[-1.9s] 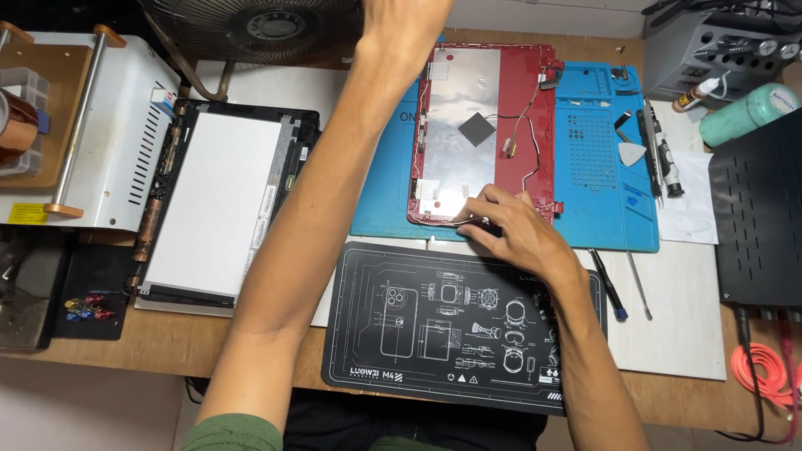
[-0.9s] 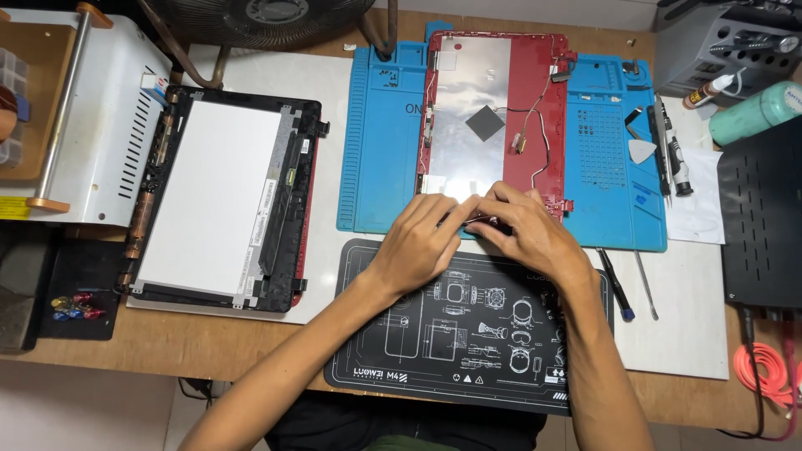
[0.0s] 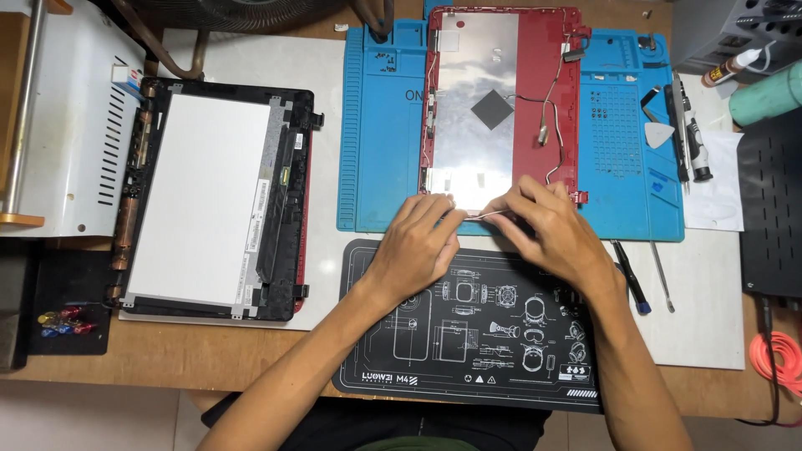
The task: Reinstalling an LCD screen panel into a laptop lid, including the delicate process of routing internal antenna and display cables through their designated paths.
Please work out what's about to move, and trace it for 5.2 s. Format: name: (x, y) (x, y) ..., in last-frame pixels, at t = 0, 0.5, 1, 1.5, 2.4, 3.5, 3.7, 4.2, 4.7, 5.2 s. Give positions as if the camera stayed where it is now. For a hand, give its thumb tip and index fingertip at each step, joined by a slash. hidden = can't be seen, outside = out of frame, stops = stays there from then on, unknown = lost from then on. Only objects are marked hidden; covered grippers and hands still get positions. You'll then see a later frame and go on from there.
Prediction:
left hand: (450, 228)/(465, 217) (453, 230)/(470, 217) (457, 233)/(474, 219) (416, 217)/(448, 196) (397, 220)/(426, 206) (413, 223)/(439, 208) (417, 224)/(441, 207) (427, 223)/(442, 210) (429, 226)/(436, 220) (432, 235)/(444, 218)
right hand: (490, 220)/(491, 213) (497, 214)/(499, 211) (494, 211)/(495, 212) (494, 224)/(495, 218) (483, 220)/(485, 223) (470, 209)/(471, 209) (466, 208)/(470, 207) (461, 242)/(480, 241) (474, 215)/(478, 216) (472, 212)/(470, 209)

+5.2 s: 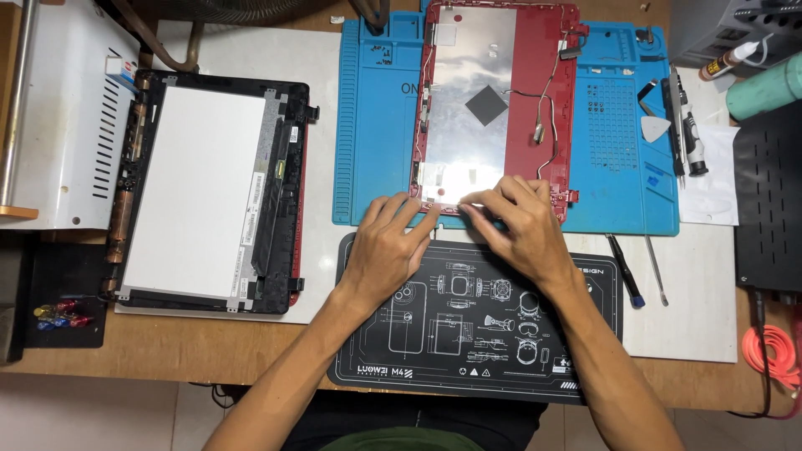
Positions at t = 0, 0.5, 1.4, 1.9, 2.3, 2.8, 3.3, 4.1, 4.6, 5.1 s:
thin white and black antenna cable: (539, 173) (534, 170) (534, 172) (540, 172) (531, 174) (558, 180) (560, 178) (558, 178) (555, 179) (552, 180)
left hand: (427, 230)/(439, 213) (433, 228)/(440, 214) (433, 225)/(447, 205) (433, 228)/(449, 213) (432, 227)/(447, 213) (433, 229)/(449, 213) (437, 232)/(458, 213) (451, 236)/(472, 216) stops
right hand: (466, 207)/(464, 204) (460, 207)/(455, 203) (467, 218)/(468, 214) (475, 208)/(478, 208) (470, 221)/(477, 221) (491, 212)/(496, 214) (491, 214)/(494, 216) (485, 212)/(489, 211) stops

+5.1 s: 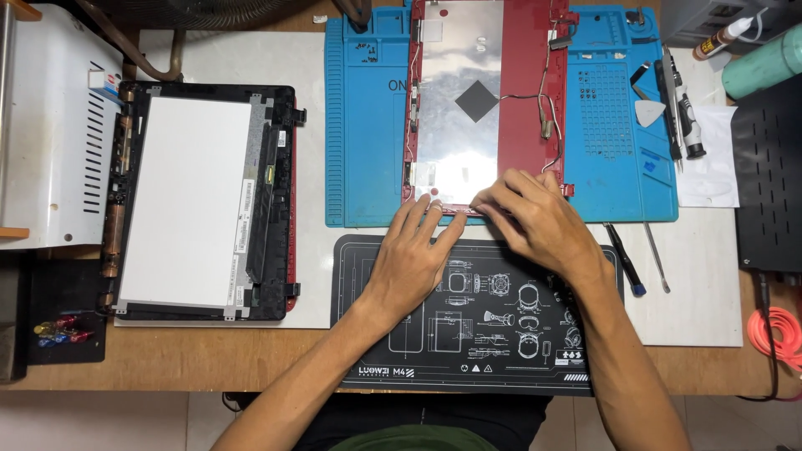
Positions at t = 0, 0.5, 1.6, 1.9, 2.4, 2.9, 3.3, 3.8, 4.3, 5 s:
thin white and black antenna cable: (545, 170) (568, 168) (568, 177) (565, 177) (569, 177) (567, 171) (561, 173) (559, 184) (596, 169) (601, 201)
left hand: (447, 236)/(464, 216) (445, 236)/(462, 216) (468, 222)/(457, 217) (471, 216)/(466, 214) (463, 214)/(462, 214) (463, 212)/(462, 215) (462, 214)/(462, 213) (450, 217)/(468, 211) stops
right hand: (479, 207)/(481, 205) (492, 207)/(495, 207) (485, 215)/(493, 214) (484, 214)/(494, 214) (481, 212)/(487, 213) (482, 215)/(489, 215) (478, 216)/(489, 220) (484, 219)/(490, 220) (517, 198)/(533, 208) (493, 227)/(510, 212)

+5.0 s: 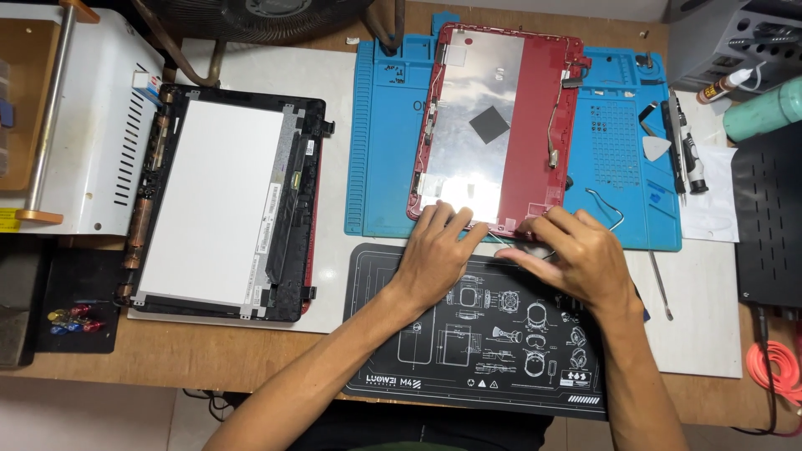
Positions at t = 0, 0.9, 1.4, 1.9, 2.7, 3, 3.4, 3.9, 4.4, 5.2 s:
thin white and black antenna cable: (613, 227) (602, 208) (598, 208) (600, 205) (602, 201) (601, 200) (601, 201) (602, 201) (593, 206) (595, 201)
left hand: (465, 234)/(482, 230) (466, 234)/(483, 230) (466, 234)/(483, 230) (468, 235)/(483, 230) (466, 233)/(484, 229) (465, 234)/(483, 230) (468, 235)/(484, 230) (476, 232)/(494, 224) (488, 237)/(488, 235) (487, 236)/(490, 234)
right hand: (507, 245)/(525, 233) (512, 234)/(513, 236) (508, 236)/(512, 237) (511, 233)/(513, 234) (514, 228)/(519, 229) (513, 228)/(519, 229) (513, 229)/(520, 228) (513, 229)/(521, 231) (504, 233)/(510, 236) (512, 226)/(514, 221)

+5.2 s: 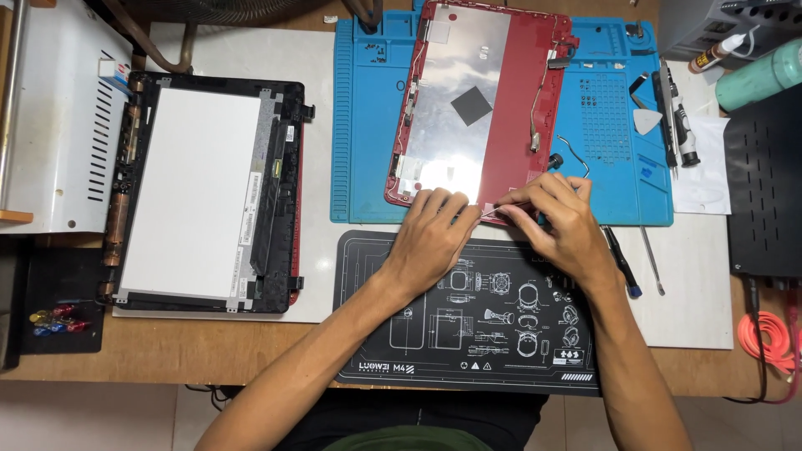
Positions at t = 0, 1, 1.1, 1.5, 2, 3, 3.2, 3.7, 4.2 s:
thin white and black antenna cable: (584, 178) (584, 180) (586, 180) (588, 183) (587, 182) (575, 187) stops
right hand: (501, 207)/(502, 201) (502, 220)/(511, 221) (501, 221)/(511, 222) (499, 218)/(514, 222) (501, 224)/(518, 229) (492, 222)/(495, 223) stops

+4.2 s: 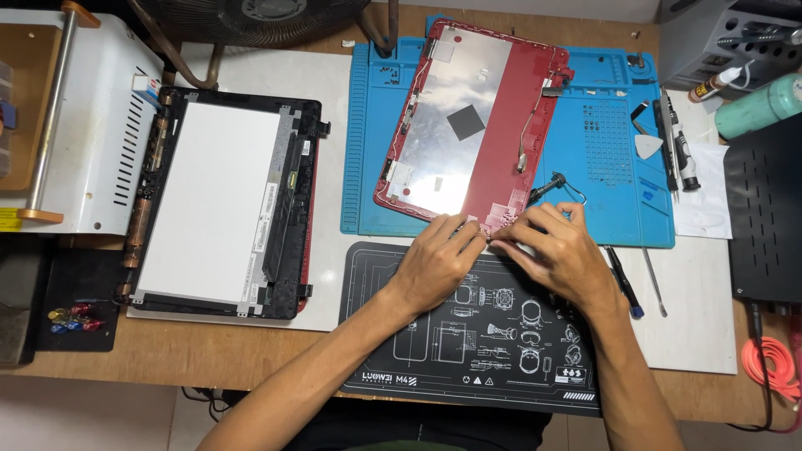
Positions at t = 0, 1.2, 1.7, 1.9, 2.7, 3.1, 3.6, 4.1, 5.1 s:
thin white and black antenna cable: (576, 210) (574, 211) (569, 211) (568, 213) (574, 242) (577, 248) (580, 253) (580, 259) (579, 247)
right hand: (501, 241)/(504, 240) (510, 234)/(514, 232) (503, 240)/(510, 237) (502, 240)/(511, 238) (510, 247)/(516, 246) (509, 249)/(514, 245) (507, 247)/(510, 242) (506, 248)/(514, 246) (518, 245)/(515, 244)

